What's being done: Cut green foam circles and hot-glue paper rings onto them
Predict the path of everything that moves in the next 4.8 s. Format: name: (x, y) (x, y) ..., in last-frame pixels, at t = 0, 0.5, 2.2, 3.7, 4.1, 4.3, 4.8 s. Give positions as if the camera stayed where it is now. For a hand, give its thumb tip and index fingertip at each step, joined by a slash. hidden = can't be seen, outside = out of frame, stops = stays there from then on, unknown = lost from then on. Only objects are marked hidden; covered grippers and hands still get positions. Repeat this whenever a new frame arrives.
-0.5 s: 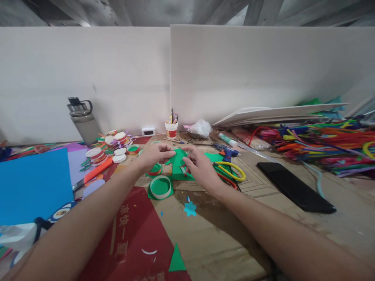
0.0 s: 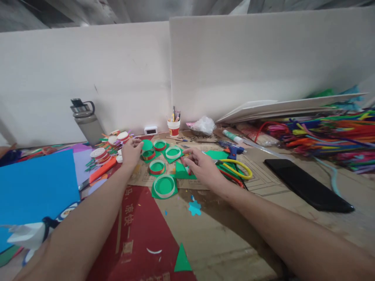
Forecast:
green foam circle: (147, 145) (148, 148) (136, 146) (133, 173) (133, 174) (133, 176) (134, 178)
red and clear pen: (187, 167) (187, 168) (187, 169) (192, 169) (197, 165) stops
left hand: (143, 143)/(142, 142) (143, 145)/(143, 145) (133, 141)/(134, 139) (142, 150)/(135, 153) (134, 172)/(133, 166) (134, 173)/(133, 166) (133, 179)/(134, 171)
right hand: (185, 159)/(182, 155) (184, 161)/(181, 159) (185, 161)/(181, 162) (188, 173)/(184, 169) (197, 167)/(191, 167) (202, 165)/(193, 163) (200, 166)/(189, 160)

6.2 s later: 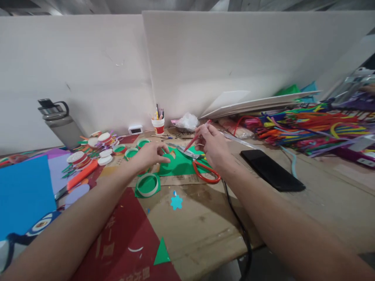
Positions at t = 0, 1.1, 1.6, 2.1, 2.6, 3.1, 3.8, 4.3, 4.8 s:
red and clear pen: (197, 136) (192, 145) (209, 130) (203, 132) (200, 136) (211, 131) (201, 134) (185, 149) (175, 168)
left hand: (171, 162)/(169, 155) (158, 169)/(170, 173) (158, 164)/(168, 165) (158, 168)/(166, 172) (156, 168)/(167, 173) (155, 168)/(166, 173) (129, 141)/(134, 139) (126, 146)/(129, 144) (132, 151)/(138, 151)
right hand: (200, 123)/(198, 131) (181, 146)/(181, 146) (202, 126)/(203, 130) (197, 129)/(198, 134) (191, 133)/(193, 138) (207, 125)/(208, 132) (198, 132)/(194, 140) (181, 152)/(181, 153) (170, 170)/(166, 168)

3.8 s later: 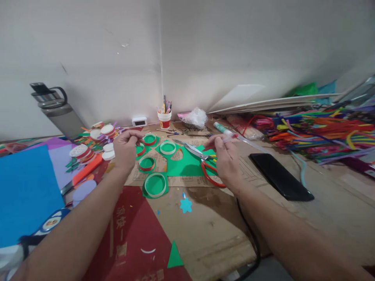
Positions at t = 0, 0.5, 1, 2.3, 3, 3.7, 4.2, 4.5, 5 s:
green foam circle: hidden hidden (182, 168) (178, 172) (175, 176) (179, 197) stops
red and clear pen: (219, 138) (197, 151) (185, 170) (178, 176) (177, 179) (179, 182) (178, 186) (183, 179) (185, 179)
red paper ring on green foam: (139, 150) (139, 150) (139, 150) (139, 150) (139, 150) (139, 150) (135, 148) (140, 150) (149, 145)
left hand: (137, 138)/(142, 137) (132, 142)/(135, 140) (138, 147)/(144, 147) (134, 147)/(140, 145) (122, 142)/(127, 141) (126, 142)/(130, 140) (138, 146)/(140, 146) (145, 150)/(141, 154) (154, 153)/(150, 154)
right hand: (216, 136)/(209, 144) (193, 154)/(192, 154) (180, 172)/(176, 170) (179, 175)/(174, 171) (183, 175)/(182, 178) (185, 180)/(174, 182) (184, 182)/(175, 186) (188, 176)/(177, 177) (187, 175)/(178, 178)

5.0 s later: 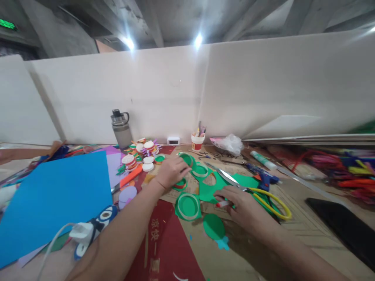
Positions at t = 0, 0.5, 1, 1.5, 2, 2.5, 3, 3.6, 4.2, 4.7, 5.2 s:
red and clear pen: (224, 204) (240, 181) (239, 177) (235, 173) (247, 173) (221, 183) (207, 220) (215, 219) stops
red paper ring on green foam: (186, 162) (215, 184) (222, 174) (218, 177) (219, 182) (205, 161) (197, 160) (227, 186) (200, 161) (176, 159) (173, 165)
left hand: (191, 170)/(186, 170) (219, 192)/(213, 191) (213, 169)/(211, 164) (221, 185)/(216, 175) (214, 193)/(211, 184) (195, 155)/(199, 158) (185, 151)/(195, 156) (223, 175)/(224, 182) (199, 158)/(199, 153) (176, 159)/(180, 156) (173, 160)/(174, 158)
right hand: (224, 201)/(214, 201) (228, 183)/(220, 172) (229, 177)/(232, 182) (228, 174)/(229, 181) (241, 173)/(243, 182) (225, 188)/(221, 189) (211, 225)/(207, 219) (216, 198)/(222, 166) (221, 190)/(227, 165) (227, 183)/(228, 167) (226, 185)/(226, 170)

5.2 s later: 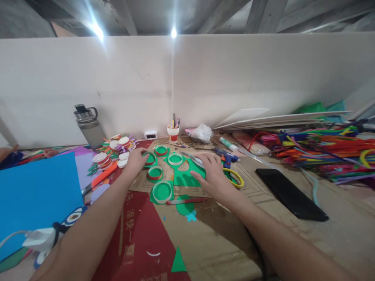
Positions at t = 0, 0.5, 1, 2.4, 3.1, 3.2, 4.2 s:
red paper ring on green foam: (161, 151) (161, 151) (159, 142) (195, 159) (179, 133) (180, 136) (181, 141)
scissors with red and yellow handles: (215, 170) (215, 170) (212, 170) hidden (208, 164) stops
left hand: (149, 154)/(151, 152) (156, 145)/(153, 150) (153, 142)/(153, 142) (190, 160)/(186, 157) (177, 133)/(174, 132) (175, 134)/(173, 133) (186, 142)/(180, 140)
right hand: (193, 169)/(194, 157) (214, 165)/(216, 162) (210, 174)/(210, 171) unknown

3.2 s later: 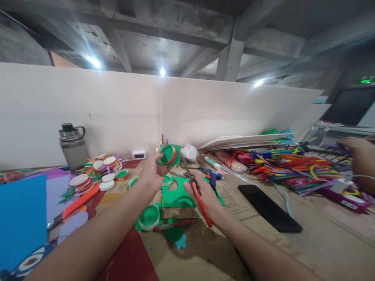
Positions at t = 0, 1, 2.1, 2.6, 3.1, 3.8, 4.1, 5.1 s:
red paper ring on green foam: (169, 155) (170, 160) (173, 164) stops
left hand: (165, 153)/(163, 152) (175, 160)/(170, 158) (180, 162)/(175, 160) (180, 162)/(175, 160) (180, 162)/(175, 161) (180, 161)/(175, 161) (180, 161)/(176, 161) (181, 163)/(178, 162)
right hand: (184, 183)/(183, 175) (184, 183)/(182, 177) (185, 181)/(182, 175) (186, 181)/(188, 185) (185, 182)/(185, 181) (186, 182)/(188, 185) (186, 182)/(189, 186) (187, 182)/(192, 187)

